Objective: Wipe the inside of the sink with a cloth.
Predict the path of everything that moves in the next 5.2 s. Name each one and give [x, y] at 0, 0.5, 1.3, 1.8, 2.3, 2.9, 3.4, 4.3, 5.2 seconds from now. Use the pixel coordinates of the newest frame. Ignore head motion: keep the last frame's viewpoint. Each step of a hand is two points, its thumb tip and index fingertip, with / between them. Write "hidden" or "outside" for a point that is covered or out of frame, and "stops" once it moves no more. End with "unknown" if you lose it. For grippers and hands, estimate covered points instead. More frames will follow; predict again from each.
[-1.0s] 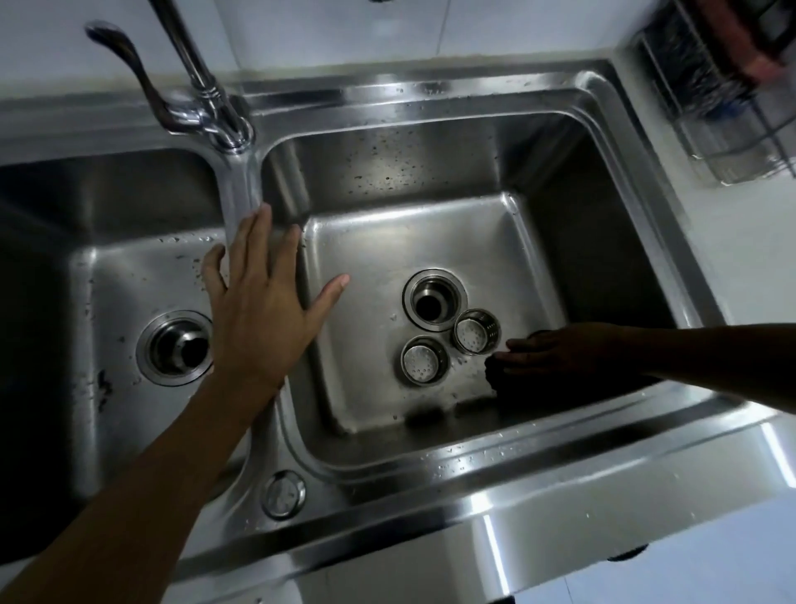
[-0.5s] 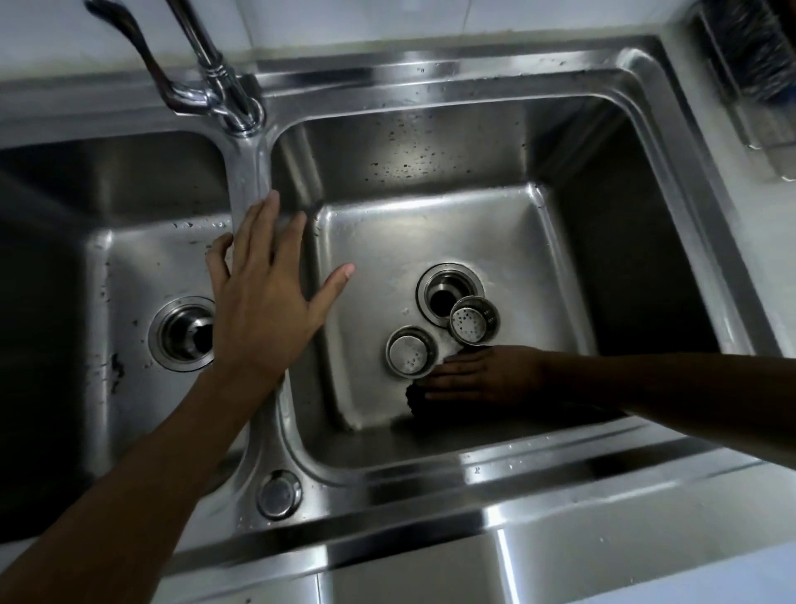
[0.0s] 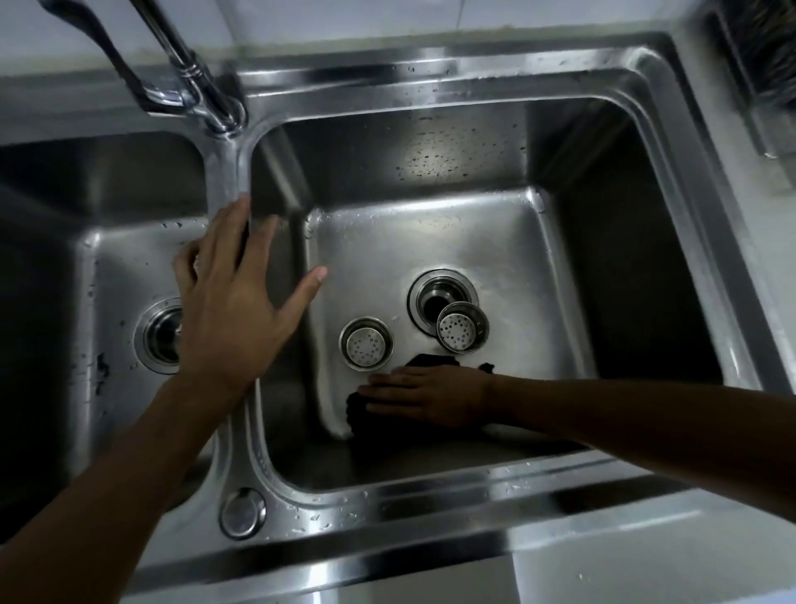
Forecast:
black cloth: [404, 399] [416, 426] [120, 524] [47, 448] [107, 293] [266, 381] [152, 334] [222, 244] outside
left hand: [315, 267]/[264, 215] [318, 266]/[273, 214] [16, 441]/outside outside outside outside outside outside outside
right hand: [405, 404]/[370, 393] [421, 426]/[394, 423] [53, 600]/outside [41, 489]/[25, 484] [92, 352]/[89, 309] [199, 442]/[221, 422] [148, 361]/[127, 327] [200, 264]/[187, 236] outside

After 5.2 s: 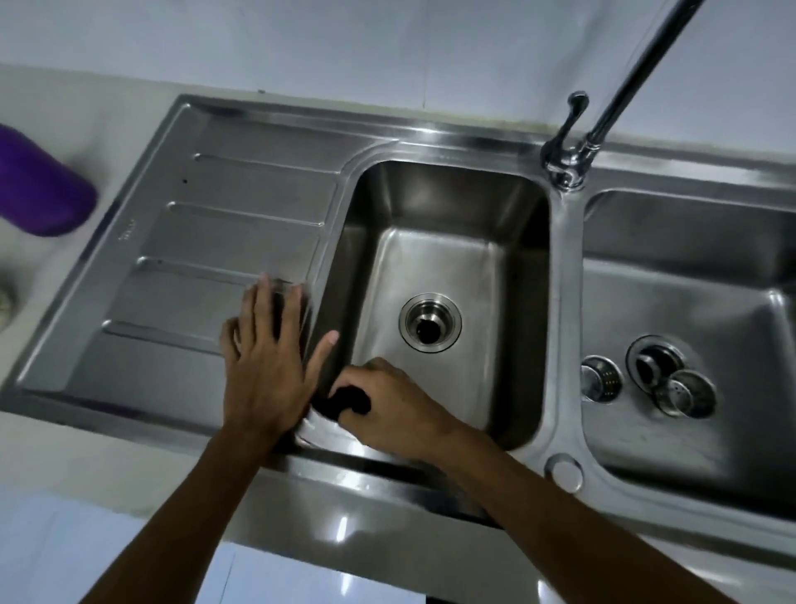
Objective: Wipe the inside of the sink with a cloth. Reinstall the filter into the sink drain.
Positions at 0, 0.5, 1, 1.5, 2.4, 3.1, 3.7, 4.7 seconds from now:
black cloth: [346, 399] [617, 494] outside outside outside hidden hidden hidden
round metal drain filter: [685, 394] [685, 394] [685, 394] [685, 394] [689, 402] [659, 373] stops
round metal drain filter: [598, 379] [598, 379] [598, 379] [598, 379] [598, 379] [598, 379] [616, 383] [601, 342]
left hand: [330, 333]/[296, 288] [628, 459]/[586, 395] outside outside [695, 423]/[691, 361] [679, 396]/[663, 340] [604, 391]/[600, 336] [607, 382]/[578, 284]
right hand: [344, 413]/[337, 399] [676, 535]/[628, 513] outside outside [716, 425]/[729, 375] [680, 394]/[698, 352] [625, 409]/[625, 350] [627, 395]/[611, 296]

